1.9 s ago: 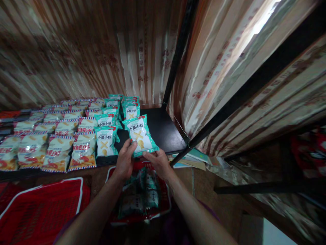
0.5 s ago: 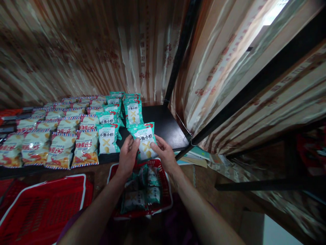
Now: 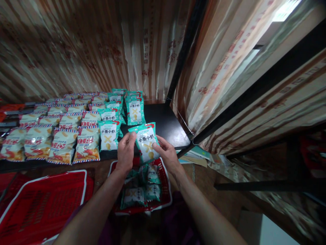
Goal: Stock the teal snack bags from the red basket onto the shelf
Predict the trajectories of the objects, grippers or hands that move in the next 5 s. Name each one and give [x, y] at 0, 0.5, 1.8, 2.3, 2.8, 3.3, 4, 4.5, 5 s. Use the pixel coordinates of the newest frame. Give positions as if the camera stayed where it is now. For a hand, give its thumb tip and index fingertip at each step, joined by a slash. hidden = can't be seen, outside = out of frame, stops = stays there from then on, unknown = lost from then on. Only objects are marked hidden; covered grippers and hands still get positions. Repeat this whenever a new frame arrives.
teal snack bag: [146, 142] [145, 142] [151, 134] [144, 137] [141, 134] [142, 136] [141, 141] [147, 153] [149, 152]
left hand: [134, 132]/[137, 138] [132, 132]/[135, 138] [149, 146]/[145, 132] [149, 142]/[142, 131] [144, 141]/[141, 129] [136, 130]/[133, 132] [133, 131]/[132, 134] [141, 137]/[140, 144] [141, 140]/[145, 144]
right hand: [153, 144]/[151, 135] [154, 145]/[149, 135] [166, 138]/[158, 130] [155, 142]/[160, 129] [153, 144]/[151, 143] [154, 146]/[155, 142] [151, 156]/[152, 150] [159, 143]/[151, 140] [158, 137]/[155, 139]

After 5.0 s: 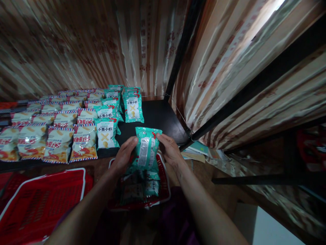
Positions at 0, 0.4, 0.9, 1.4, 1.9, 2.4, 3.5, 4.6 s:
teal snack bag: [147, 149] [147, 144] [145, 149] [150, 146] [145, 138] [144, 129] [146, 125] [145, 126]
left hand: [139, 138]/[143, 142] [138, 152]/[138, 143] [136, 155]/[138, 147] [142, 157]/[143, 148] [139, 150]/[139, 142] [142, 141]/[139, 135] [145, 148]/[150, 134] [138, 139]/[137, 132]
right hand: [156, 134]/[153, 136] [158, 131]/[156, 132] [155, 134]/[157, 135] [161, 131]/[163, 133] [164, 129]/[163, 125] [157, 136]/[155, 130] [152, 139]/[148, 128] [152, 131]/[150, 127]

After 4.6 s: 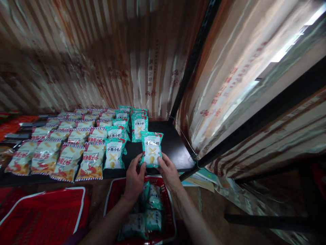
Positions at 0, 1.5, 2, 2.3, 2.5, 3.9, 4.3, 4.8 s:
teal snack bag: [152, 150] [140, 136] [141, 137] [141, 137] [141, 135] [139, 137] stops
left hand: [144, 162]/[143, 154] [139, 154]/[137, 142] unknown
right hand: [159, 156]/[156, 151] [145, 141]/[147, 137] [146, 146]/[150, 137] [144, 147]/[150, 135] [146, 146]/[150, 135] [136, 224]/[132, 214] [130, 238]/[128, 214] [131, 227]/[129, 205]

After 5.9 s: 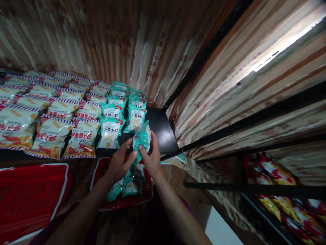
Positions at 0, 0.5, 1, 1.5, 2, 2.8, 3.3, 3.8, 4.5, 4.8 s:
teal snack bag: [142, 140] [133, 142] [135, 151] [147, 148] [136, 147] [137, 151] [137, 155] [141, 159] [143, 162] [146, 157]
left hand: [135, 153]/[134, 140] [134, 151]/[132, 138] [133, 149]/[136, 148] [138, 153]/[139, 146] [130, 151]/[125, 142] [134, 151]/[132, 144] [135, 153]/[132, 150] [141, 155]/[139, 147] [140, 149]/[138, 155] [139, 146]/[140, 149]
right hand: [139, 146]/[151, 131] [130, 155]/[143, 135] [147, 146]/[145, 135] [155, 141]/[152, 141] [153, 146]/[150, 142] [147, 149]/[145, 147] [147, 148]/[142, 144] [146, 146]/[142, 147] [149, 146]/[145, 153] [152, 142]/[147, 146]

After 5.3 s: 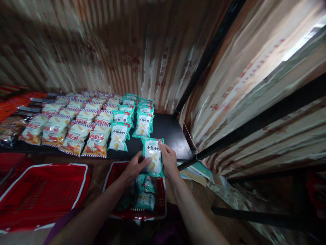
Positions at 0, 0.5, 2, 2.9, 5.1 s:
teal snack bag: [152, 157] [131, 197] hidden hidden outside
left hand: [152, 159]/[151, 155] [134, 216]/[136, 193] unknown
right hand: [160, 144]/[155, 145] [138, 227]/[139, 195] unknown

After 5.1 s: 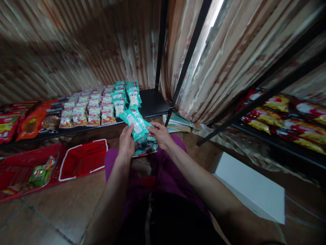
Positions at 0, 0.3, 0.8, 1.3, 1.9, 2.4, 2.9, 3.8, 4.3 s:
teal snack bag: [135, 124] [134, 128] [136, 131] [145, 134] [143, 134] [144, 140] [147, 142] [143, 116] [137, 99]
right hand: [145, 126]/[148, 125] [148, 134]/[149, 127] [137, 145]/[138, 128] [148, 137]/[147, 133] [150, 138]/[151, 132] [150, 145]/[150, 139] [153, 146]/[153, 140] [144, 118]/[145, 117] [138, 103]/[140, 101]

